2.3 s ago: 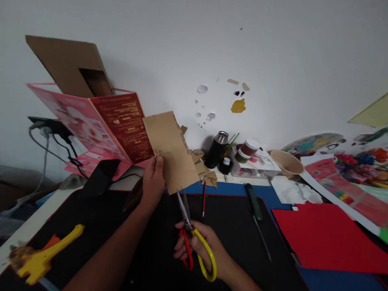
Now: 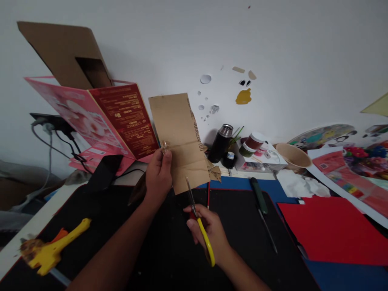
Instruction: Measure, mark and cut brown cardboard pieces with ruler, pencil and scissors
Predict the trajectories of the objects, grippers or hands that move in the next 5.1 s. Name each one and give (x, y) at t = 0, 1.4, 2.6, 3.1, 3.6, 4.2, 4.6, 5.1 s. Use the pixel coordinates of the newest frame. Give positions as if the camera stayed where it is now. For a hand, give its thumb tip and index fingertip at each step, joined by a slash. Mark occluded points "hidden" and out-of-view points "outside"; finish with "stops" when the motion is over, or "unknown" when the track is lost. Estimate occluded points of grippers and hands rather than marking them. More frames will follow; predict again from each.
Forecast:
right hand: (184, 220)/(182, 214) (188, 218)/(186, 213) (188, 217)/(186, 215) (189, 227)/(183, 211) (187, 238)/(183, 212) (189, 231)/(182, 215) (187, 227)/(184, 215) (188, 223)/(185, 215)

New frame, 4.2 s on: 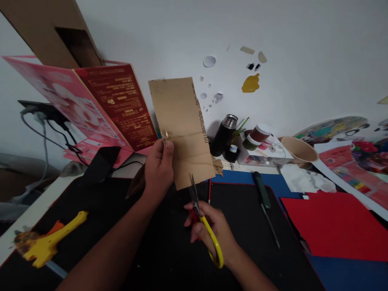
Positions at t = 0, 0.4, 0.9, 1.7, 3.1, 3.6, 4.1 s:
rectangular brown cardboard sheet: (182, 133) (184, 133) (187, 134) (188, 136) (188, 136) (166, 121) (129, 149)
scissors with red and yellow handles: (199, 213) (201, 213) (201, 212) (201, 211) (201, 212) (201, 213) (187, 238)
left hand: (173, 140)/(172, 153) (174, 140)/(175, 152) (177, 142)/(178, 151) (178, 144)/(180, 152) (180, 144)/(179, 153) (155, 135)/(157, 149) (129, 157)/(126, 166)
right hand: (190, 228)/(182, 210) (188, 224)/(184, 210) (188, 219)/(185, 210) (187, 216)/(185, 209) (188, 215)/(186, 210) (186, 219)/(184, 211) (178, 262)/(186, 235)

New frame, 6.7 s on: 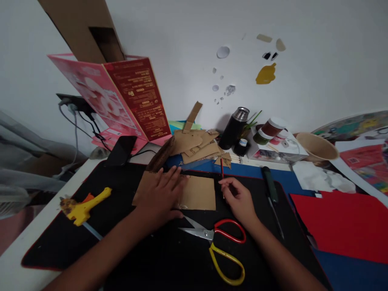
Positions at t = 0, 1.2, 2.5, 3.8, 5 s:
rectangular brown cardboard sheet: (176, 192) (186, 197) (181, 189) stops
red pencil: (222, 178) (229, 179) (240, 179) (240, 181) (229, 172)
clear plastic ruler: (198, 163) (198, 163) (202, 161) (201, 197) (199, 197)
left hand: (180, 211)/(189, 179) (185, 217)/(193, 186) (198, 164)/(196, 160) (198, 212)/(201, 202) (195, 216)/(201, 204)
right hand: (220, 186)/(218, 185) (223, 186)/(219, 187) (231, 189)/(224, 186) (230, 185)/(226, 182) (231, 182)/(228, 181)

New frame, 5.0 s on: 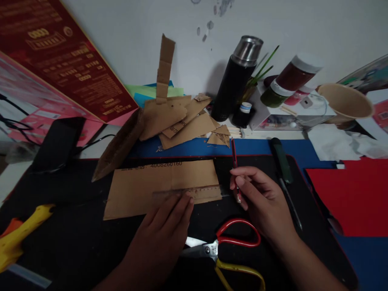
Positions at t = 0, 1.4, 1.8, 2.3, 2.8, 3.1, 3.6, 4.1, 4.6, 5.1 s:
red pencil: (236, 171) (234, 175) (230, 173) (233, 174) (245, 168) (248, 171) (235, 163) (222, 160) (222, 159) (219, 157)
right hand: (235, 176)/(231, 173) (234, 175)/(229, 175) (231, 180)/(230, 179) (234, 179)/(230, 163) (242, 179)/(237, 174) (249, 176)/(239, 177) (234, 165)/(229, 172) (219, 163)/(221, 172) (224, 164)/(221, 157) (225, 160)/(220, 160)

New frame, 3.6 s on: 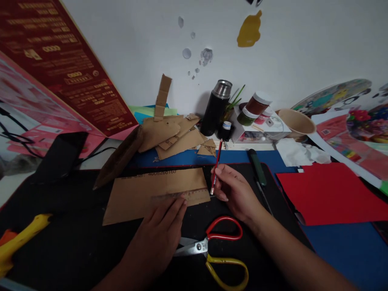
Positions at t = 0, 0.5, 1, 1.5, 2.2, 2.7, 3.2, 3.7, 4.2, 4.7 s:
red pencil: (216, 167) (208, 165) (208, 165) (206, 164) (205, 164) (205, 165) (205, 165) (205, 165) (204, 165) (206, 162)
left hand: (178, 221)/(188, 205) (179, 223)/(187, 205) (179, 227)/(187, 206) (180, 227)/(186, 207) (177, 224)/(186, 208) (178, 222)/(184, 207) (178, 223)/(183, 208) (179, 224)/(184, 207) (178, 227)/(185, 208) (177, 229)/(185, 209)
right hand: (215, 167)/(213, 175) (205, 167)/(208, 175) (209, 168)/(207, 163) (210, 166)/(207, 166) (209, 164)/(207, 166) (209, 166)/(205, 167) (209, 167)/(205, 168) (209, 167)/(205, 168) (208, 167)/(204, 168) (210, 167)/(206, 165)

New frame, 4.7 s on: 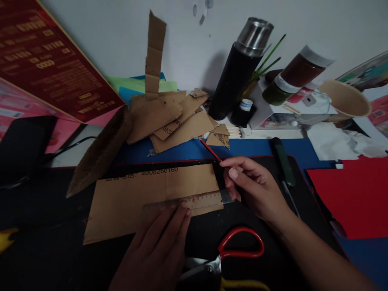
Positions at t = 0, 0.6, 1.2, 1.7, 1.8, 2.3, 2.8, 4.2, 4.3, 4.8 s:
red pencil: (221, 162) (213, 165) (214, 164) (217, 166) (218, 167) (223, 170) (226, 173) (217, 169) stops
clear plastic ruler: (187, 204) (191, 204) (189, 202) (188, 204) (189, 205) (194, 210) (191, 205) (210, 252) (210, 253) (210, 250)
left hand: (182, 243)/(191, 217) (186, 240)/(193, 213) (184, 237)/(192, 213) (181, 236)/(192, 213) (181, 236)/(192, 213) (177, 233)/(189, 216) (172, 221)/(180, 202) (195, 246)/(211, 233) (198, 251)/(212, 236) (196, 248)/(211, 237)
right hand: (228, 169)/(221, 165) (236, 183)/(216, 167) (236, 167)/(222, 166) (236, 166)/(221, 168) (235, 166)/(220, 168) (241, 169)/(223, 167) (243, 171)/(224, 168) (234, 170)/(220, 170) (234, 170)/(219, 170) (230, 170)/(217, 171)

